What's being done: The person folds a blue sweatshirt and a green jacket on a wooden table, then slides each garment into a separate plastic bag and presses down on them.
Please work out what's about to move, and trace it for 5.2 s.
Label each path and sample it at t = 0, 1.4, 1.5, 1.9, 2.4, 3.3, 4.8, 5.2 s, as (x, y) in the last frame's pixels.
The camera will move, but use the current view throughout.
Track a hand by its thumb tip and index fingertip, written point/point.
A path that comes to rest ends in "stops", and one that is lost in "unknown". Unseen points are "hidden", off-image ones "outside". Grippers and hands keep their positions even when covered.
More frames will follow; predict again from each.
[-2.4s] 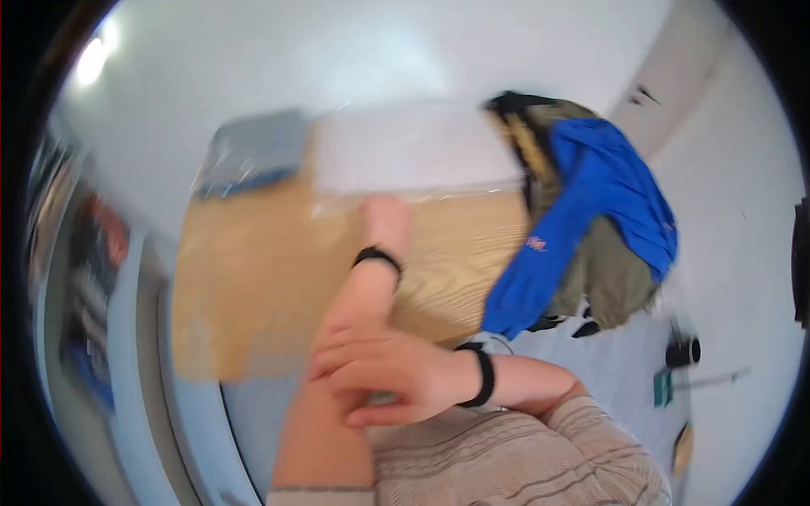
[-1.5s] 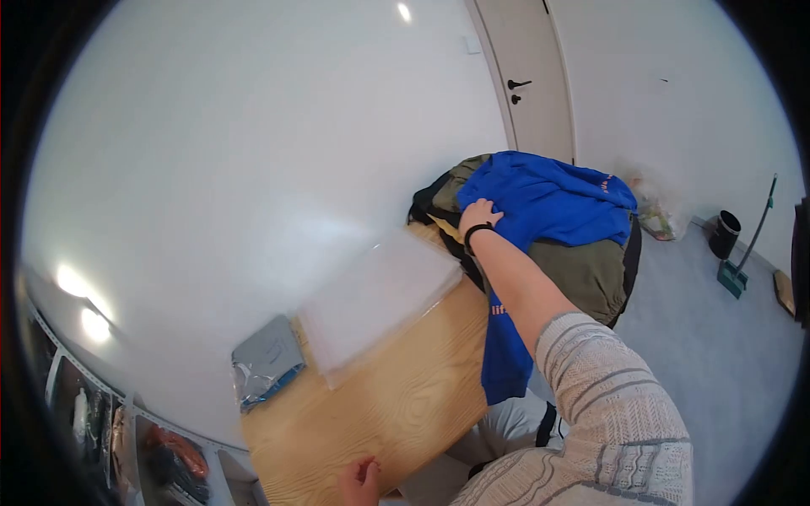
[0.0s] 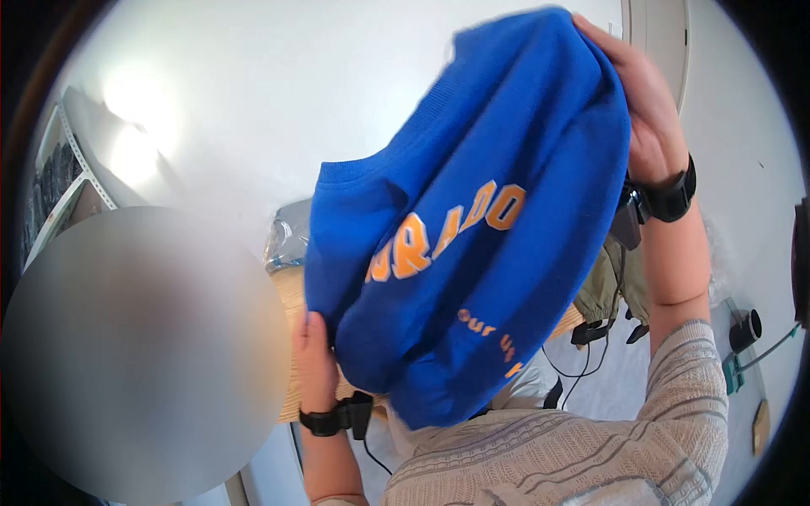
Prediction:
blue Colorado sweatshirt: (462, 228) (471, 292) (470, 288) (447, 296) (444, 300) (441, 312) (442, 196) (405, 185)
left hand: (319, 312)/(323, 293) (441, 190)/(431, 165) (407, 239)/(401, 214) (332, 293)/(322, 280) (308, 286)/(296, 279) (353, 407)/(359, 403) (213, 258)/(231, 250) (72, 228)/(98, 178)
right hand: (577, 20)/(547, 28) (566, 273)/(569, 260) (565, 276)/(567, 259) (566, 275)/(564, 258) (568, 274)/(568, 261) (568, 339)/(560, 333) (611, 109)/(583, 104) (704, 23)/outside

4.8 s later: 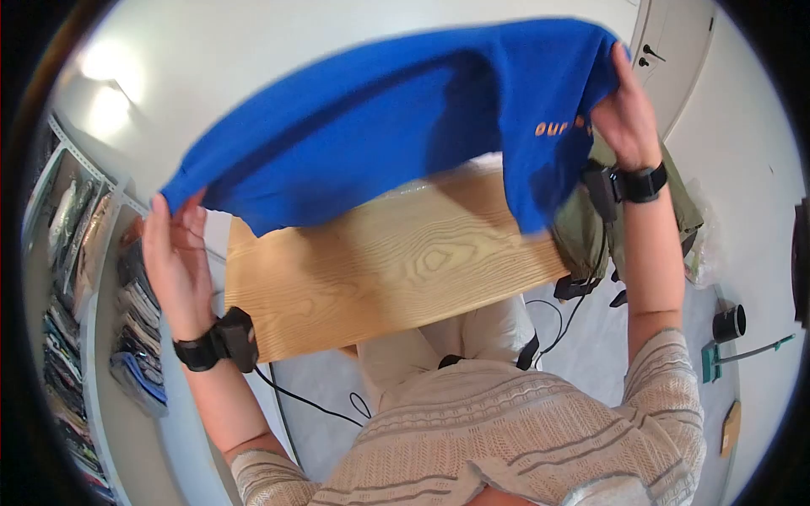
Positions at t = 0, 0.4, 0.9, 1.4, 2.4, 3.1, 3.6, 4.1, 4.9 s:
blue Colorado sweatshirt: (405, 120) (335, 99) (395, 203) (413, 237) (431, 235) (424, 234) (431, 242) (429, 239) (421, 235)

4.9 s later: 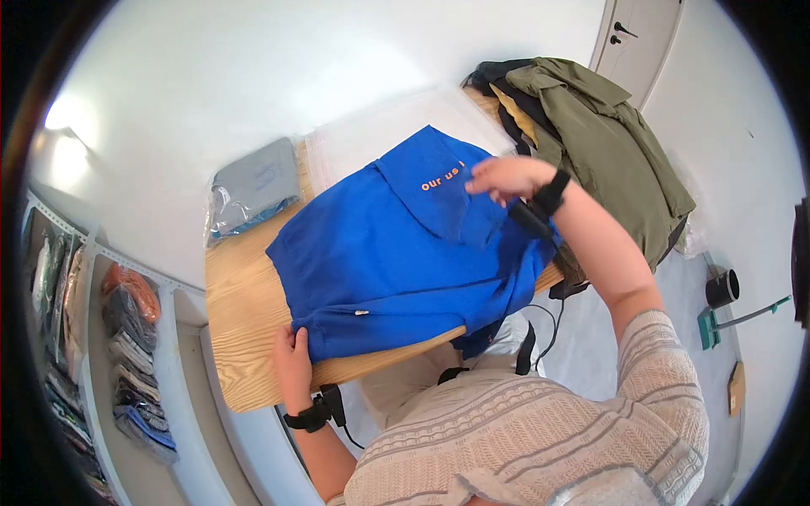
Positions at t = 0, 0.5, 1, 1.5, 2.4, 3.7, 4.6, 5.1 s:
blue Colorado sweatshirt: (405, 253) (404, 247) (412, 251) (423, 254) (412, 243) (423, 236) (423, 244) (406, 253)
left hand: (301, 330)/(299, 331) (300, 329)/(300, 329) (300, 328)/(301, 328) (295, 328)/(297, 328) (292, 326)/(299, 327) (459, 264)/(462, 258) (306, 298)/(281, 254) (287, 317)/(264, 286)
right hand: (463, 188)/(483, 189) (499, 196)/(481, 189) (515, 335)/(523, 332) (571, 295)/(562, 277) (535, 221)/(541, 222) (549, 251)/(559, 235) (552, 252)/(557, 231) (555, 255)/(552, 235)

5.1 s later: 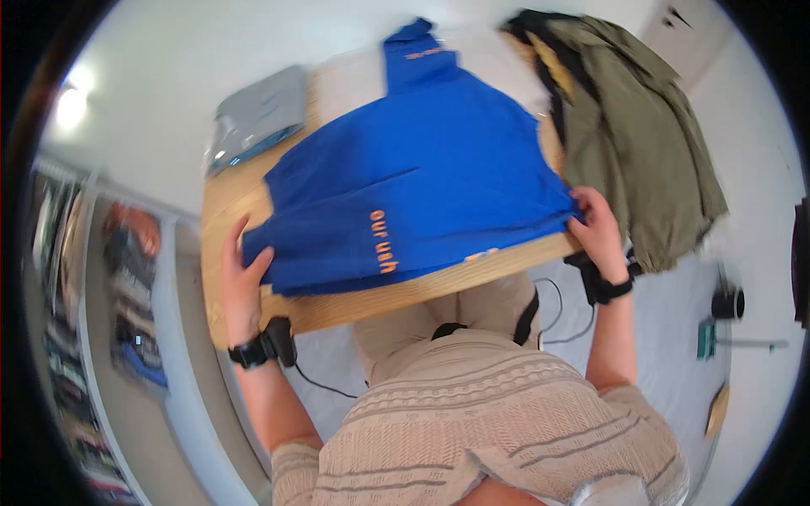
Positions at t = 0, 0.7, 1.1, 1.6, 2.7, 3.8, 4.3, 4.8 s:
blue Colorado sweatshirt: (411, 192) (392, 192) (406, 199) (403, 196) (408, 222) (461, 208) (472, 194) (450, 193)
left hand: (271, 252)/(251, 219) (321, 281)/(316, 246) (304, 305)/(298, 264) (264, 185)/(257, 171) (268, 242)/(286, 222) (491, 123)/(492, 104) (420, 197)/(424, 147) (466, 308)/(471, 216)
right hand: (575, 221)/(576, 199) (523, 225)/(515, 188) (518, 260)/(508, 210) (438, 41)/(456, 47) (512, 198)/(489, 180) (557, 138)/(547, 139) (538, 132)/(522, 109) (532, 148)/(513, 133)

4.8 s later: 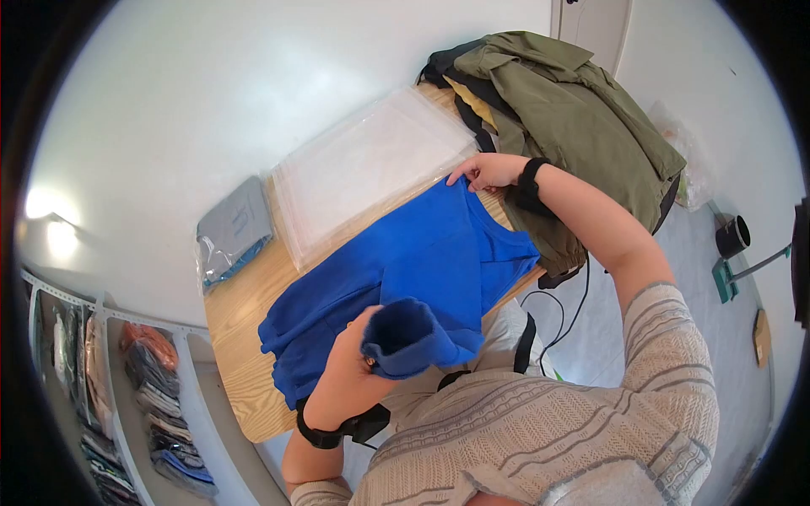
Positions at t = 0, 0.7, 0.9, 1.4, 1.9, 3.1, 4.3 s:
blue Colorado sweatshirt: (399, 272) (386, 294) (376, 298) (376, 301) (373, 306) (372, 316) (426, 281)
left hand: (422, 371)/(398, 300) (258, 331)/(263, 321) (234, 328)/(243, 320) (249, 340)/(250, 336) (277, 341)/(273, 347) (263, 369)/(274, 361) (393, 274)/(394, 253)
right hand: (471, 195)/(450, 188) (456, 185)/(452, 186) (450, 186)/(451, 185) (452, 183)/(457, 184) (456, 191)/(451, 164) unknown

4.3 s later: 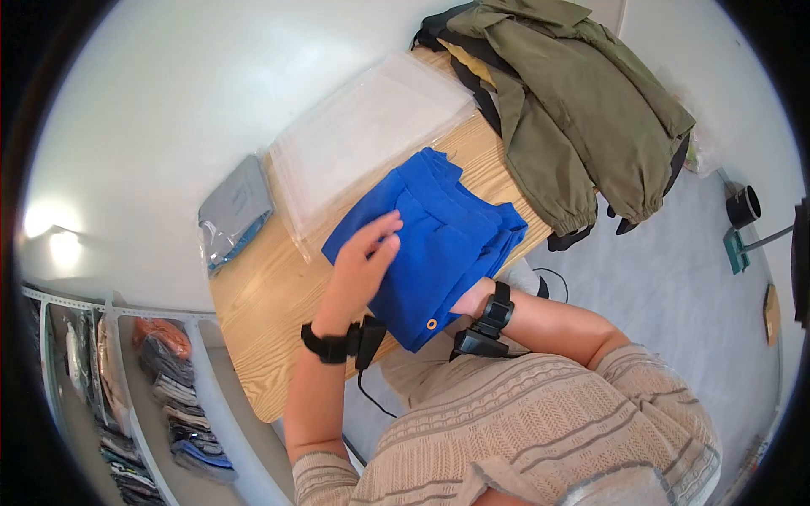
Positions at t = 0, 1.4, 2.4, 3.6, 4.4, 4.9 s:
blue Colorado sweatshirt: (428, 243) (425, 244) (409, 270) (419, 274) (495, 208) (537, 172)
clear plastic bag: (367, 145) (367, 145) (367, 145) (367, 145) (371, 184) (392, 207)
left hand: (391, 236)/(392, 215) (427, 324)/(431, 291) (367, 314)/(359, 295) (363, 283)/(362, 272) (395, 346)/(394, 304) (396, 314)/(395, 283)
right hand: (437, 241)/(402, 244) (473, 266)/(462, 239) (475, 272)/(454, 263) (441, 282)/(418, 256) unknown

